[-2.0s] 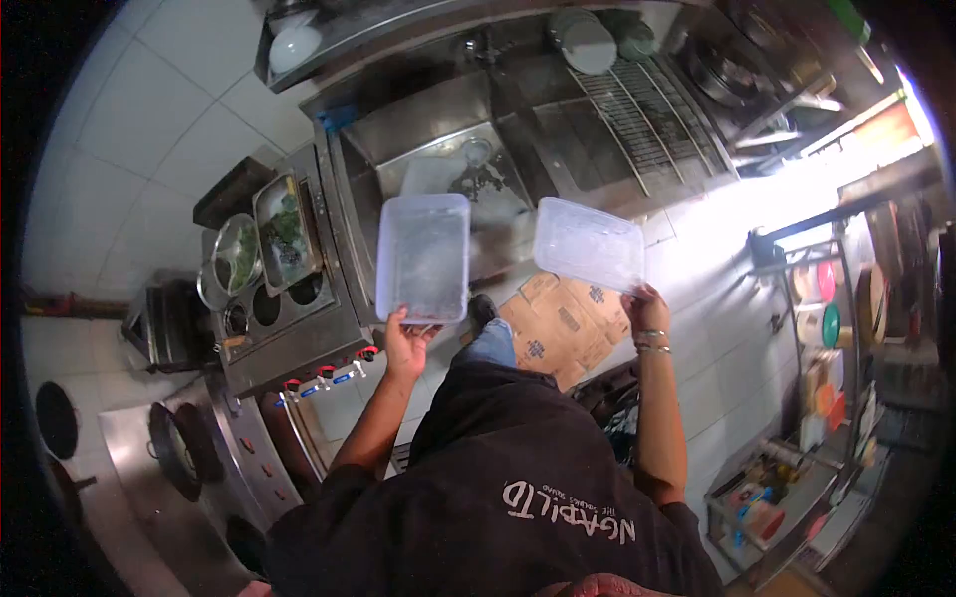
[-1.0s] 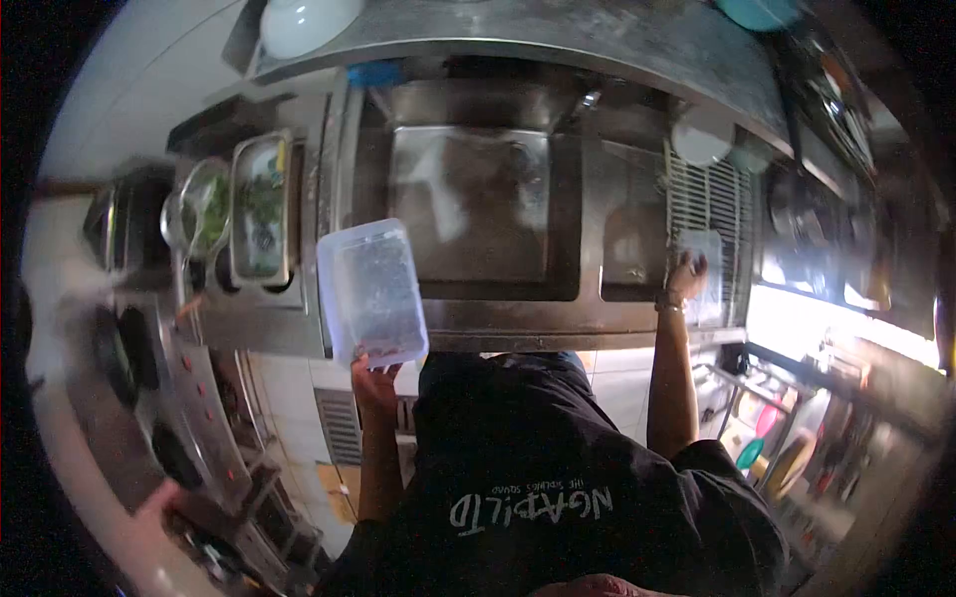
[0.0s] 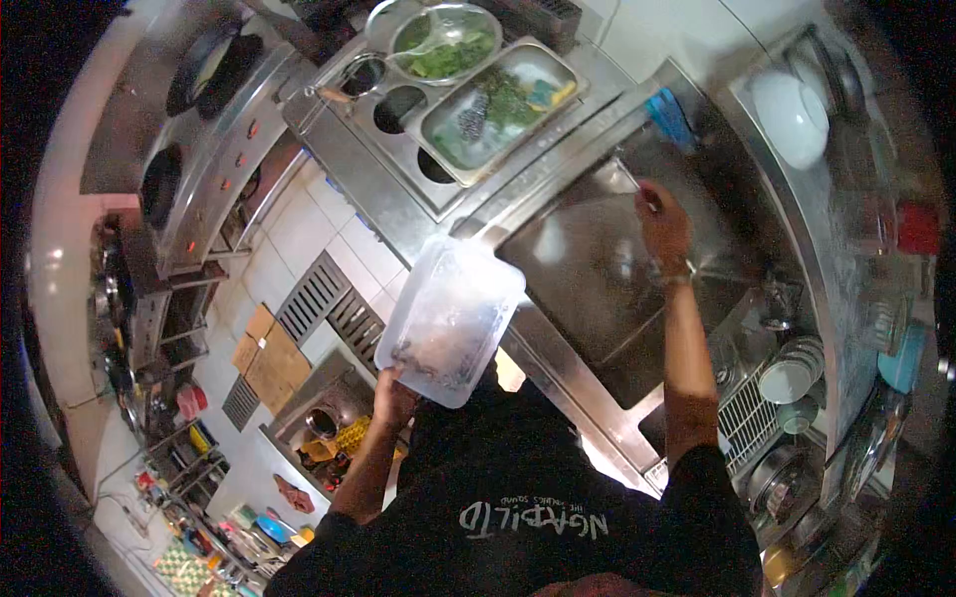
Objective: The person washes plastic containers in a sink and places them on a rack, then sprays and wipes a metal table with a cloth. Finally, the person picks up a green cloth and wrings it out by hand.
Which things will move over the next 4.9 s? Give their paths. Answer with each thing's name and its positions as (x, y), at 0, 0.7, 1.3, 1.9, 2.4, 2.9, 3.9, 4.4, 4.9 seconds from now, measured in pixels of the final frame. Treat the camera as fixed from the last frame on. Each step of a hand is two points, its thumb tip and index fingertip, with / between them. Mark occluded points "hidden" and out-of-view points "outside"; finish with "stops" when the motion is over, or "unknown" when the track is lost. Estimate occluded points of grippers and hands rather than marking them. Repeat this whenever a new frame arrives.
deep clear plastic container: (450, 319) (466, 298) (714, 299) (708, 303) (670, 290) (675, 300) (690, 323) (684, 309) (708, 321)
green scouring pad: (509, 101) (534, 94) (635, 190) (686, 253) hidden hidden (669, 282) (671, 280) (724, 325)
left hand: (399, 363)/(406, 346) (409, 332)/(416, 314) (692, 325)/(717, 282) (671, 338)/(705, 300) (693, 257)/(679, 221) (685, 275)/(680, 250) (676, 320)/(700, 293) (681, 293)/(689, 269) (733, 303)/(747, 278)
right hand: (639, 193)/(642, 179) (537, 93)/(551, 73) (747, 283)/(731, 265) (706, 249)/(695, 241) (636, 303)/(639, 283) (641, 272)/(649, 257) (698, 270)/(683, 258) (661, 285)/(674, 267) (712, 322)/(707, 309)

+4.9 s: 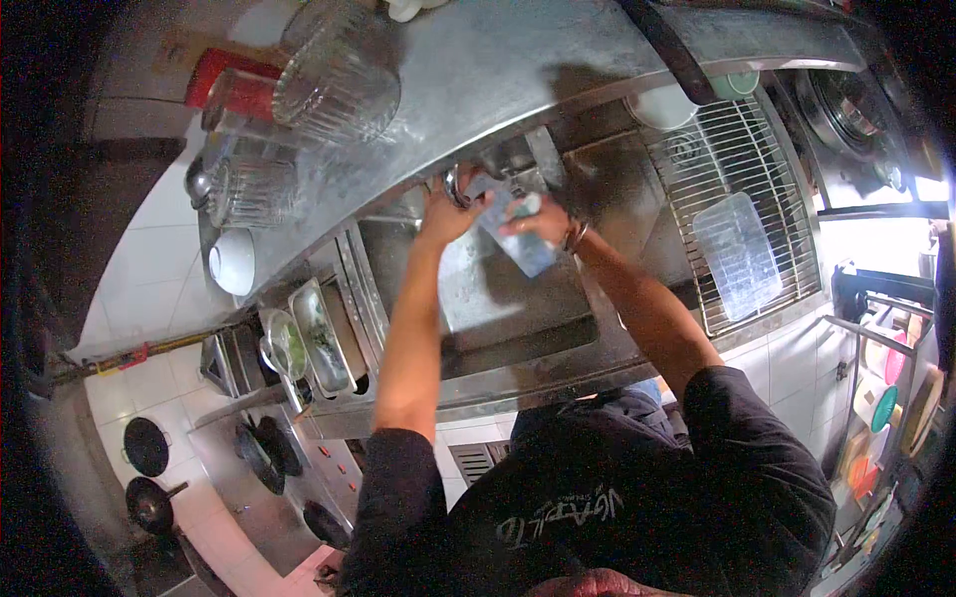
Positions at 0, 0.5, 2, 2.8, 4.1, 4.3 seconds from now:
deep clear plastic container: (511, 227) (501, 234) (490, 209) (535, 191) (703, 210) (730, 209)
shallow clear plastic container lid: (736, 255) (736, 255) (736, 255) (729, 252) (799, 238) (694, 219)
green scouring pad: (517, 209) (522, 177) (473, 265) (760, 264) (815, 312) (751, 280)
left hand: (493, 194)/(478, 162) (490, 227)/(479, 223) (453, 235)/(452, 233) (475, 169)/(491, 159) (701, 277)/(722, 268) (649, 265)/(645, 225)
right hand: (502, 231)/(502, 222) (504, 174)/(512, 168) (491, 274)/(479, 254) (747, 271)/(772, 257) (815, 298)/(819, 285) (743, 275)/(745, 254)

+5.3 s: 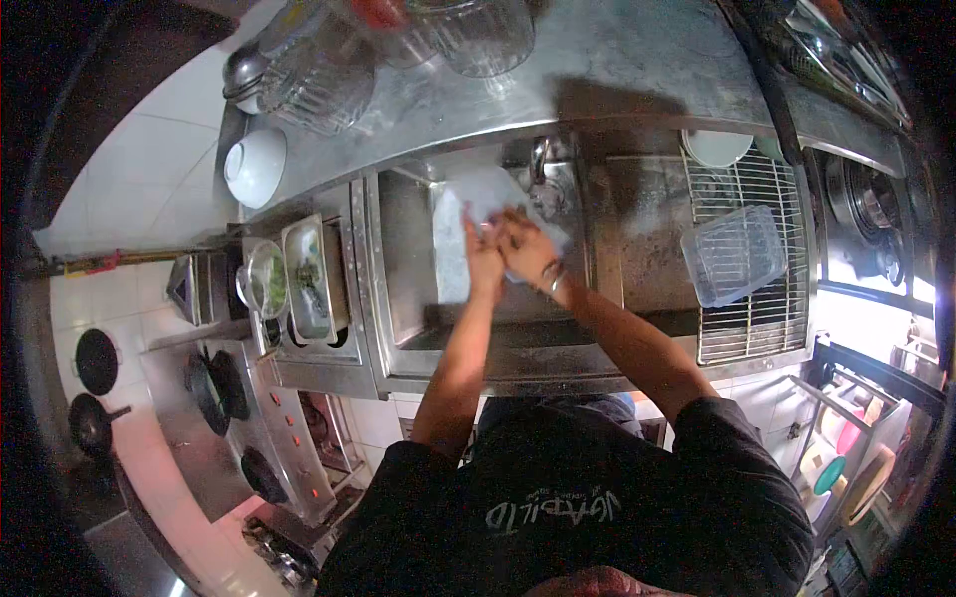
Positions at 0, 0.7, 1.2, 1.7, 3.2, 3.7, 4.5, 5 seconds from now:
deep clear plastic container: (733, 255) (733, 255) (733, 255) (733, 255) (733, 255) (733, 255) (731, 254) (709, 266)
shallow clear plastic container lid: (500, 221) (516, 196) (460, 233) (419, 314) (604, 205) (470, 219) (547, 160) (493, 258)
green scouring pad: hidden (519, 258) (477, 243) (531, 187) (310, 255) stops
left hand: (492, 218)/(470, 198) (493, 196)/(496, 181) (433, 227)/(452, 213) (398, 308)/(415, 294) (572, 249)/(579, 176) (446, 218)/(446, 204) (540, 166)/(543, 145) (477, 238)/(455, 205)
right hand: (496, 231)/(498, 209) (524, 271)/(521, 236) (464, 243)/(460, 220) (535, 162)/(514, 160) (633, 206)/(625, 189) (517, 172)/(515, 169) (727, 289)/(694, 275) (711, 303)/(693, 292)

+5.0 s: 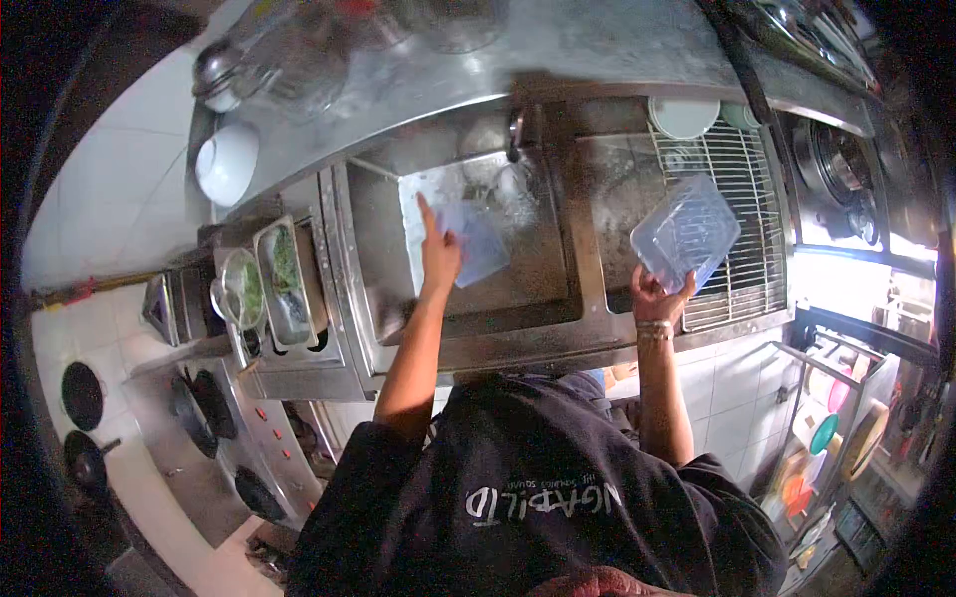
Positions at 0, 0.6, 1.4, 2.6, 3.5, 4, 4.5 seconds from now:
deep clear plastic container: (686, 234) (508, 177) (503, 175) (551, 199) (623, 211) (683, 220) (787, 219)
shallow clear plastic container lid: (471, 242) (461, 228) (459, 175) (447, 253) (505, 205) (563, 155) (693, 201)
left hand: (452, 225)/(429, 192) (433, 193)/(446, 207) (447, 192)/(426, 168) (426, 267)/(390, 250) (464, 202)/(467, 191) (545, 139)/(547, 139) (677, 250)/(691, 222)
right hand: (691, 270)/(671, 261) (542, 213)/(539, 195) (564, 187)/(554, 174) (576, 206)/(593, 190) (656, 249)/(689, 227) (683, 274)/(701, 251) (777, 257)/(792, 236)

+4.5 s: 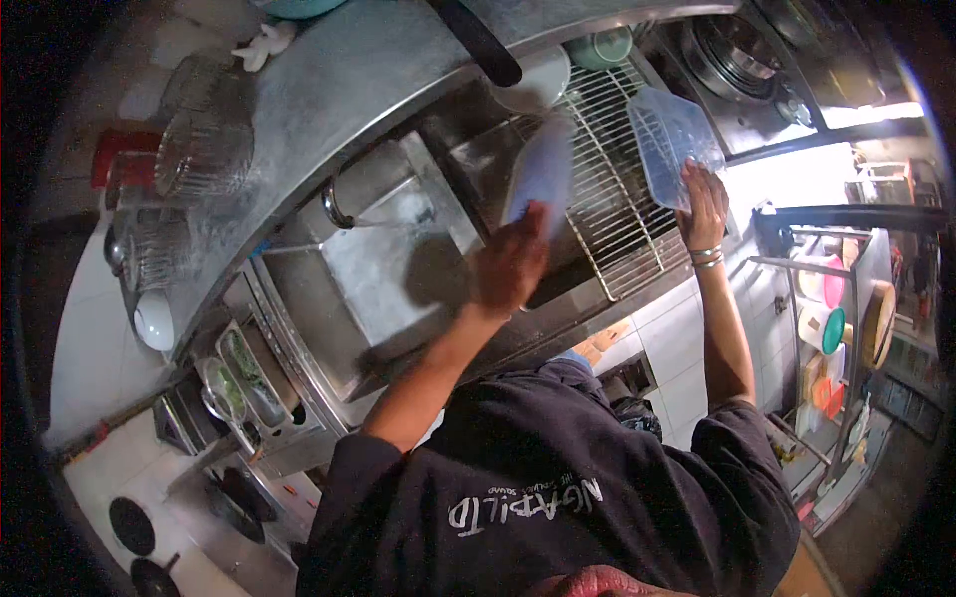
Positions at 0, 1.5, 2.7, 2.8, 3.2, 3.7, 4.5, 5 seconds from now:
teal green cloth: hidden (580, 589) (615, 587) (612, 574) (605, 573) (569, 579) (593, 574) (593, 574)
left hand: (541, 240)/(542, 206) (513, 516)/(517, 513) (595, 566)/(605, 570) (610, 551)/(616, 558) (605, 551)/(608, 554) (587, 572)/(581, 572) (543, 578)/(560, 577) (557, 584)/(566, 579)
right hand: (679, 192)/(687, 163) (401, 108)/(404, 109) (285, 539)/(253, 538) (305, 569)/(276, 563) (316, 544)/(302, 542) (358, 555)/(353, 556) (372, 512)/(369, 508) (404, 572)/(402, 570)

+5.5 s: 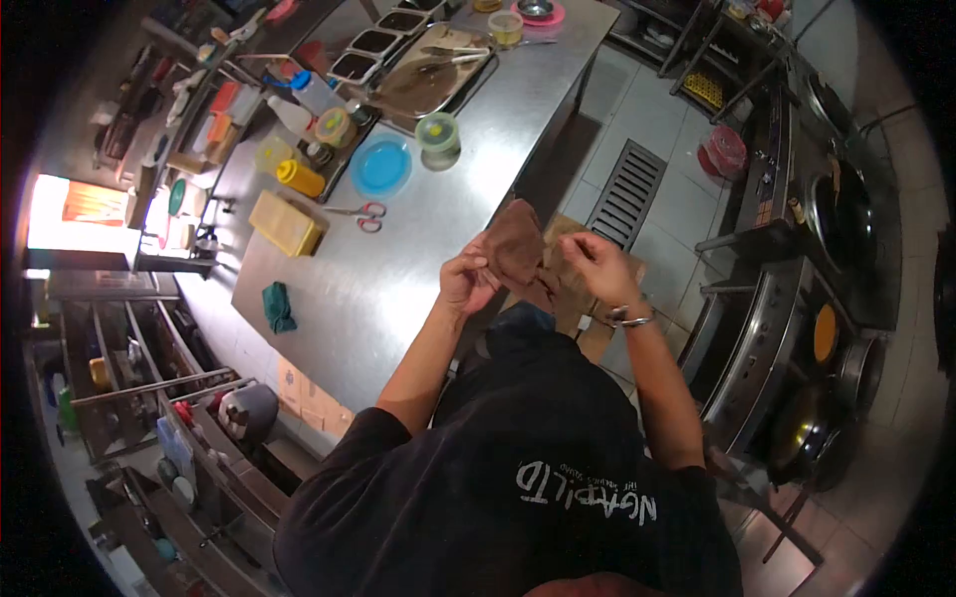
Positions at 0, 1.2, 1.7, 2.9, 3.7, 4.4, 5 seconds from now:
teal green cloth: (278, 306) (278, 306) (278, 306) (278, 306) (278, 309) (372, 307) (458, 194)
brown cloth: (517, 251) (503, 189) (453, 253) (423, 285) (301, 277) stops
left hand: (484, 251)/(505, 222) (441, 209)/(439, 190) (422, 281)/(401, 269) (398, 285)/(407, 279) (298, 322)/(278, 313) (391, 303)/(380, 303) (485, 191)/(472, 187)
right hand: (564, 242)/(563, 237) (522, 119)/(526, 118) (481, 215)/(479, 203) (403, 279)/(409, 280) (654, 250)/(657, 243) (692, 319)/(694, 317) (692, 330)/(694, 329)

